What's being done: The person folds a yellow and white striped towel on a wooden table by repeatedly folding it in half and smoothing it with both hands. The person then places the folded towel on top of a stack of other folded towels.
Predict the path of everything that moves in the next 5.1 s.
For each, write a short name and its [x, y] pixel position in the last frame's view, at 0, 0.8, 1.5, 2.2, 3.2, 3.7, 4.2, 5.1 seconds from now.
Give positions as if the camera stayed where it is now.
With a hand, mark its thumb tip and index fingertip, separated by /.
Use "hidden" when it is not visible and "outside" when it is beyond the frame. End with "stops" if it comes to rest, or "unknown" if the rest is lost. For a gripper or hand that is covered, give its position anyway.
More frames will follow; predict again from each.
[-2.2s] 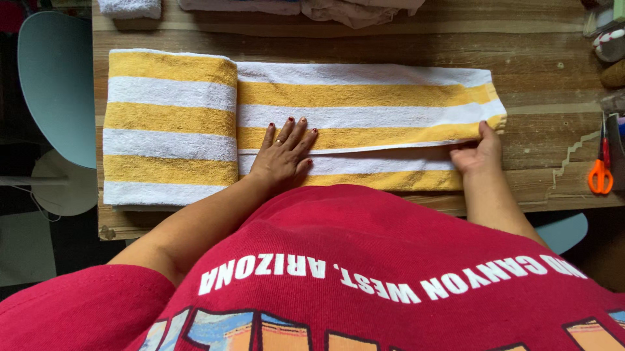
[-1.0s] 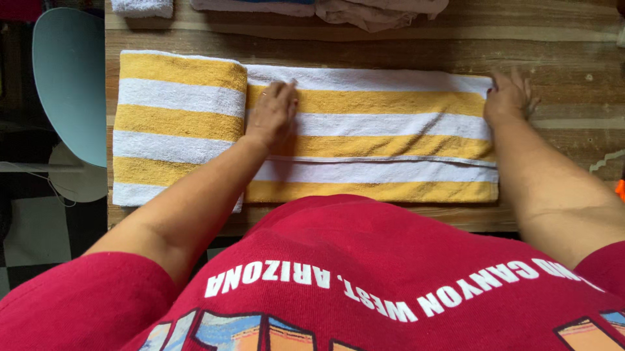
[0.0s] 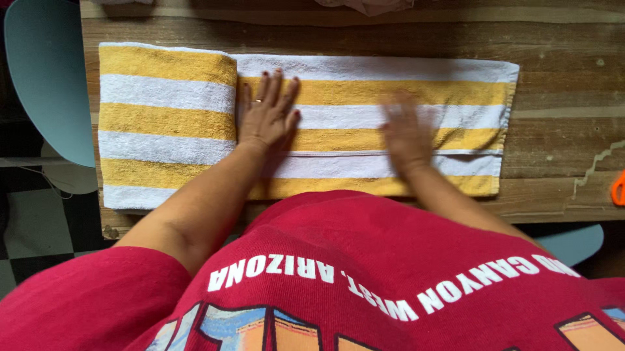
yellow and white striped towel: [301, 127] [301, 126] [300, 127] [300, 127] [326, 114] [331, 117] [332, 122] [322, 123]
left hand: [300, 108]/[296, 77] [288, 124]/[262, 93] [274, 118]/[234, 94] [260, 123]/[221, 79] [177, 85]/[153, 85] [187, 99]/[182, 101] [181, 99]/[185, 107] [169, 124]/[169, 122]
right hand: [384, 122]/[382, 97] [498, 153]/[503, 160] [464, 75]/[475, 55] [365, 134]/[369, 100] [270, 83]/[274, 73] [286, 82]/[288, 54] [358, 103]/[361, 78] [400, 142]/[404, 116]

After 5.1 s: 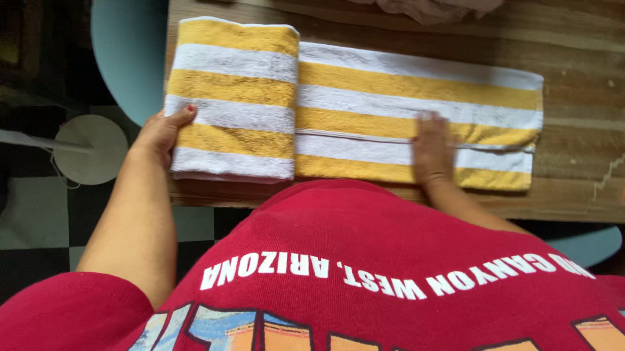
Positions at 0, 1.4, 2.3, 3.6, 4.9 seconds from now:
yellow and white striped towel: [347, 111] [319, 110] stops
left hand: [193, 107]/[191, 107] [319, 142]/[315, 108] [296, 72]/[287, 44] [306, 143]/[307, 108] [232, 92]/[205, 64]
right hand: [415, 139]/[420, 114] [382, 112]/[387, 82] [399, 95]/[396, 69] [352, 109]/[368, 78] [289, 141]/[275, 110]

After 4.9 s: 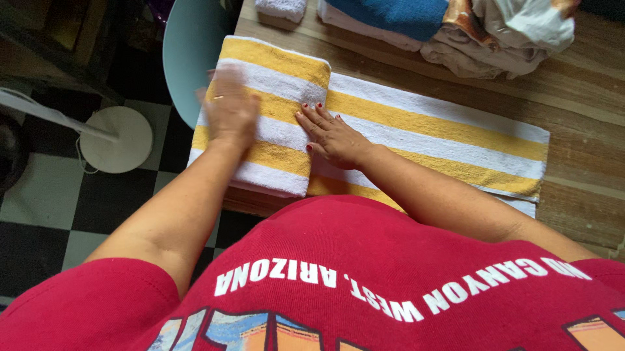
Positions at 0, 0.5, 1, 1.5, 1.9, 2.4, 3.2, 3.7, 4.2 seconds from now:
yellow and white striped towel: [359, 137] [359, 137] [355, 122] [391, 115] [408, 116] [411, 117] [398, 125] stops
left hand: [257, 91]/[234, 60] [249, 67]/[237, 44] [226, 106]/[226, 105] [342, 93]/[350, 80] [351, 118]/[345, 73] [354, 106]/[355, 76] [354, 87]/[356, 57] [349, 90]/[353, 62] [350, 93]/[340, 54]
right hand: [307, 146]/[298, 113] [305, 120]/[306, 85] [311, 124]/[315, 91] [381, 60]/[354, 62] [411, 91]/[398, 99] [404, 102]/[416, 102] [357, 92]/[377, 65] [352, 96]/[373, 61] [380, 90]/[402, 67]

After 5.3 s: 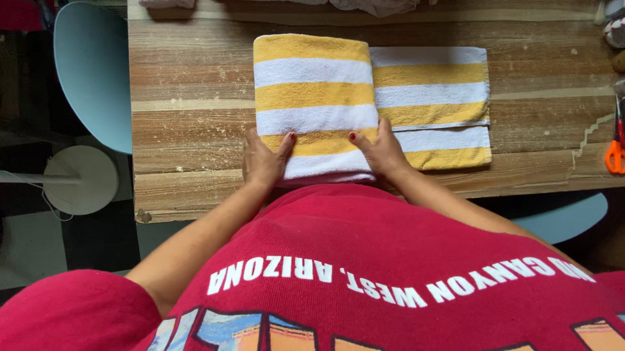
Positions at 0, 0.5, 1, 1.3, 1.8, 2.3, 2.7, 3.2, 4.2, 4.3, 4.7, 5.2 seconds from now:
yellow and white striped towel: [363, 109] [360, 106] [366, 116] [366, 116] [366, 116] [346, 104] [300, 100] [367, 97] [408, 103] [414, 103] [413, 115] [426, 110]
left hand: [298, 134]/[254, 129] [293, 140]/[252, 108] [317, 128]/[311, 95] [323, 72]/[318, 39] [296, 102]/[266, 69] [281, 100]/[282, 104] [239, 83]/[237, 80] [341, 59]/[344, 77] [373, 98]/[365, 64] [380, 105]/[373, 71] [393, 116]/[386, 81] [397, 112]/[395, 72]
right hand: [347, 134]/[369, 118] [340, 145]/[353, 104] [348, 157]/[353, 121] [331, 108]/[337, 75] [352, 102]/[372, 71] [331, 111]/[347, 83] [302, 121]/[306, 94] [406, 51]/[369, 68] [428, 111]/[425, 96] [436, 111]/[428, 101] [439, 117]/[428, 115] [462, 112]/[447, 104]

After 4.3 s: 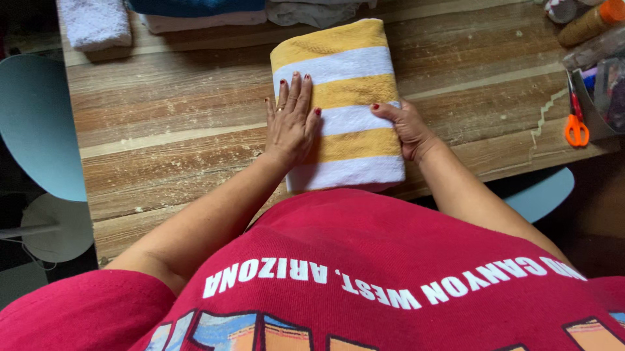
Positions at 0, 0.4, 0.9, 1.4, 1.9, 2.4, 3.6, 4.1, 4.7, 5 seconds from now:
yellow and white striped towel: [338, 105] [344, 116] [352, 111] [348, 118] [348, 118] [348, 118] [348, 118] [353, 117] [341, 117] [330, 117]
left hand: [318, 110]/[307, 76] [335, 118]/[324, 84] [336, 114]/[328, 75] [339, 120]/[328, 86] [339, 124]/[327, 88] [351, 109]/[324, 73] [350, 165]/[351, 118] [327, 166]/[291, 130] [291, 111]/[317, 122] [280, 117]/[308, 119]
right hand: [374, 109]/[369, 99] [381, 114]/[374, 112] [400, 107]/[389, 100] [372, 98]/[381, 69] [344, 107]/[346, 81] [380, 87]/[386, 62] [365, 95]/[373, 63] [392, 133]/[404, 123] [401, 108]/[374, 110] [405, 104]/[371, 103]

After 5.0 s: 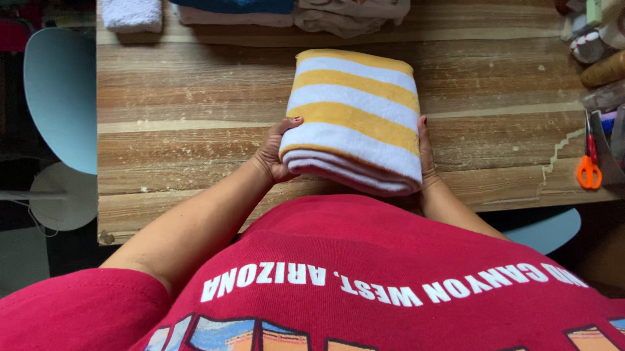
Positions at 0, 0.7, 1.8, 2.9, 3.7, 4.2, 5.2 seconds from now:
yellow and white striped towel: [353, 121] [293, 115] [292, 123] [295, 131] [298, 120] [299, 112] [308, 112]
left hand: [300, 117]/[327, 122] [265, 134]/[262, 131] [261, 130]/[268, 136] [235, 122]/[263, 133] [239, 103]/[256, 117] [250, 96]/[253, 110] [265, 112]/[268, 121]
right hand: [425, 116]/[390, 113] [346, 110]/[352, 102] [346, 122]/[331, 130] [349, 139]/[339, 146] [352, 125]/[336, 132] [353, 112]/[336, 121] [365, 114]/[350, 126]

